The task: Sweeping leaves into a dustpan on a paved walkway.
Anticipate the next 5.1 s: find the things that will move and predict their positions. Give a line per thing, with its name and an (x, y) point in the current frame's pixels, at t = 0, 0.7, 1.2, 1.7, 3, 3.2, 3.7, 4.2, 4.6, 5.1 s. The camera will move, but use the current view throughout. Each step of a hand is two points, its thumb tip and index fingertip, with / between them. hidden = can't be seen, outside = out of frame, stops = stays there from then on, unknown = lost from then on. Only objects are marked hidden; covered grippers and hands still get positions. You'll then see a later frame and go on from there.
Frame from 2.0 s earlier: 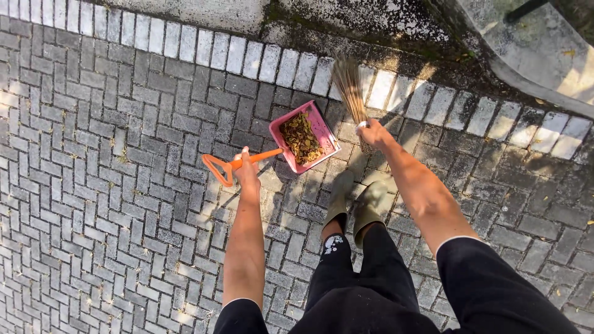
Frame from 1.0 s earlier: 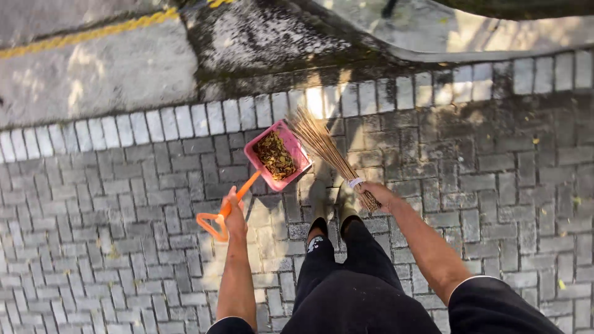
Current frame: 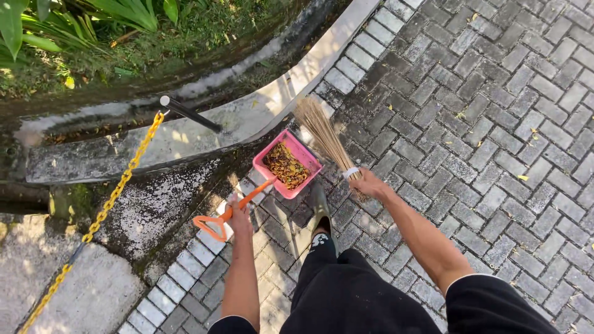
pink dustpan with orange handle: (284, 167) (269, 137) (273, 126) (273, 128) (276, 126) stops
straw hand broom: (332, 145) (277, 93) (311, 66) (332, 67) (325, 98) (337, 98) (344, 112) (332, 106) (335, 134) (334, 137)
left hand: (234, 196)/(236, 204) (243, 160)/(249, 163) (247, 149)/(248, 149) (242, 150)/(247, 153) (245, 157)/(249, 161) (246, 155)/(250, 157) (250, 149)/(253, 152) (253, 143)/(255, 149) (252, 147)/(253, 154) (249, 150)/(254, 155)
right hand: (350, 185)/(352, 179) (303, 112)/(298, 101) (333, 82)/(333, 72) (354, 84)/(354, 73) (356, 112)/(349, 103) (372, 114)/(365, 103) (360, 136)/(358, 134) (342, 129)/(340, 128) (348, 156)/(350, 150) (361, 166)/(357, 161)

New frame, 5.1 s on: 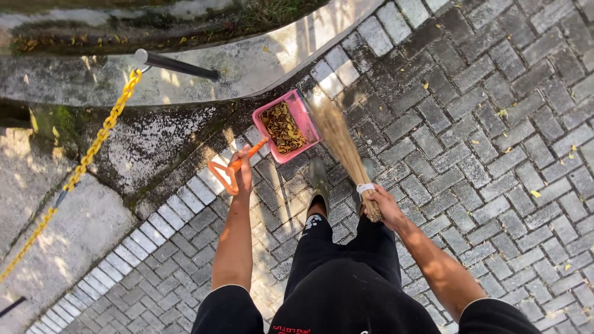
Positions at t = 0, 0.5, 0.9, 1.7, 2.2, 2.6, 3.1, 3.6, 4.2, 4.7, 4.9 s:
pink dustpan with orange handle: (282, 129) (348, 114) (361, 113) (365, 119) (339, 151) (312, 166) (314, 168) (358, 161) (541, 147) outside outside
straw hand broom: (346, 153) (469, 113) (409, 150) (421, 112) (433, 148) (355, 191) (378, 146) (413, 197) (545, 230) (579, 251) outside
left hand: (245, 151)/(250, 155) (307, 124)/(308, 125) (333, 119)/(333, 121) (328, 121)/(328, 122) (282, 174)/(284, 179) (275, 178)/(278, 179) (274, 174)/(277, 180) (307, 164)/(306, 168) (499, 124)/(492, 128) outside outside
right hand: (368, 200)/(365, 186) (456, 148)/(456, 141) (430, 194)/(431, 177) (441, 142)/(439, 122) (440, 188)/(447, 172) (375, 223)/(376, 209) (386, 179)/(385, 166) (423, 243)/(419, 242) (513, 250)/(509, 249) (549, 263)/(545, 259) (574, 263)/(571, 259)

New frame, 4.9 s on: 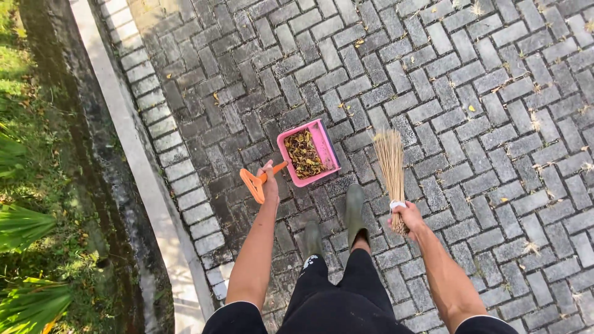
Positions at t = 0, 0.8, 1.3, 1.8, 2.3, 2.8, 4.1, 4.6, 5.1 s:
pink dustpan with orange handle: (304, 155) (314, 108) (314, 105) (308, 113) (286, 108) (286, 102) (319, 28) (327, 19) (325, 25)
straw hand broom: (393, 176) (379, 101) (384, 111) (359, 106) (330, 121) (337, 118) outside (384, 4) (361, 13)
left hand: (268, 163)/(271, 166) (290, 112)/(291, 115) (293, 112)/(295, 114) (269, 124)/(272, 129) (266, 119)/(269, 122) (268, 114)/(270, 115) (289, 36)/(288, 36) (301, 22)/(299, 24) (286, 31)/(289, 38)
right hand: (394, 207)/(393, 204) (389, 131)/(388, 123) (398, 143)/(399, 130) (388, 140)/(384, 128) (362, 136)/(360, 128) (364, 136)/(360, 137) (407, 10)/(405, 9) (414, 22)/(407, 20) (386, 26)/(379, 29)

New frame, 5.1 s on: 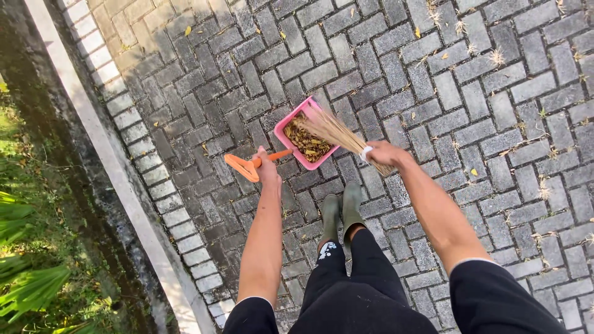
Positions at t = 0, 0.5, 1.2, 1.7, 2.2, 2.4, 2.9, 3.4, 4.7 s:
pink dustpan with orange handle: (304, 136) (358, 139) (461, 141) (470, 135) (471, 135) (456, 133) (409, 91) (396, 84) outside
straw hand broom: (342, 135) (441, 189) (485, 194) (555, 185) (487, 180) (481, 175) (464, 134) (434, 135) outside
left hand: (261, 148)/(265, 154) (320, 145)/(320, 145) (438, 131)/(434, 130) (455, 127)/(447, 134) (454, 128)/(450, 131) (419, 120)/(417, 123) (376, 89)/(374, 97) (365, 76)/(364, 82) outside
right hand: (367, 158)/(362, 151) (430, 229)/(429, 220) (484, 230)/(479, 220) (538, 208)/(537, 204) (483, 212)/(479, 203) (486, 221)/(478, 208) (461, 160)/(458, 157) (438, 161)/(434, 158) outside

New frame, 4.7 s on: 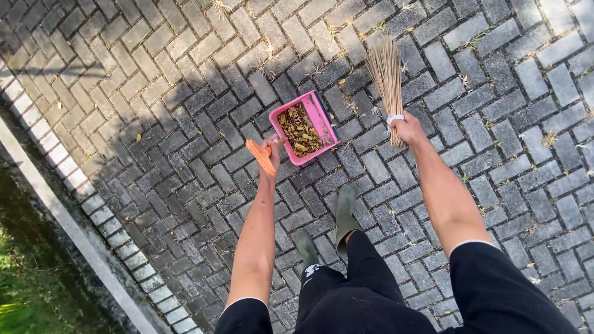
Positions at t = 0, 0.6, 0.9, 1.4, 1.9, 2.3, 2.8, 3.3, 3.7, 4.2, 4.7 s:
pink dustpan with orange handle: (301, 130) (299, 128) (295, 134) (284, 157) (280, 160) (278, 162) (270, 177) (265, 177) (242, 173) (214, 173) (209, 173)
straw hand broom: (390, 91) (356, 102) (358, 142) (354, 153) (326, 177) (333, 159) (327, 196) (317, 192) (295, 144) (251, 162) (251, 142)
left hand: (275, 140)/(277, 142) (279, 138)/(280, 145) (262, 150)/(265, 150) (262, 171)/(264, 176) (263, 170)/(265, 172) (263, 171)/(265, 176) (250, 189)/(252, 194) (240, 186)/(243, 191) (202, 194)/(204, 198) (192, 192)/(198, 198) (193, 189)/(197, 191)
right hand: (392, 125)/(392, 119) (369, 135)/(369, 131) (379, 175)/(376, 163) (370, 182)/(370, 173) (347, 206)/(344, 196) (347, 183)/(344, 178) (340, 219)/(338, 214) (335, 213)/(332, 212) (310, 177)/(308, 168) (278, 187)/(278, 176) (275, 145)/(276, 145)

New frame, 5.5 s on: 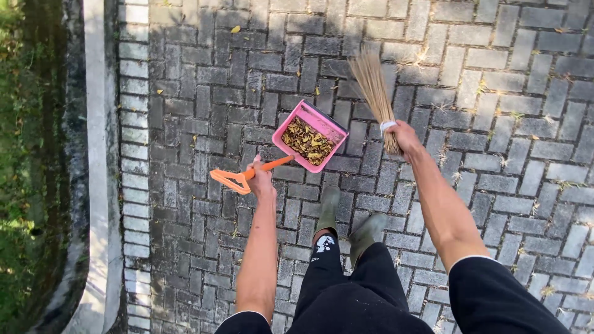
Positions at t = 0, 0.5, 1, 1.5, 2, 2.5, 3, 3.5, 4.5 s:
pink dustpan with orange handle: (306, 141) (277, 135) (260, 112) (257, 106) (210, 104) (199, 105) (196, 101) (200, 103) (216, 120)
straw hand broom: (376, 97) (329, 133) (324, 56) (310, 80) outside (226, 47) (226, 50) (248, 59) (292, 72)
left hand: (257, 157)/(260, 166) (236, 150)/(242, 160) (225, 134)/(232, 140) (215, 132)/(223, 139) (190, 143)/(197, 147) (183, 136)/(187, 137) (183, 130)/(185, 129) (193, 127)/(196, 127) (201, 146)/(205, 146)
right hand: (388, 129)/(384, 124) (357, 163)/(350, 157) (337, 90)/(338, 89) (346, 114)/(341, 105) (257, 15)/(254, 11) (255, 44)/(253, 44) (252, 43)/(255, 45) (277, 61)/(278, 64) (307, 90)/(307, 88)

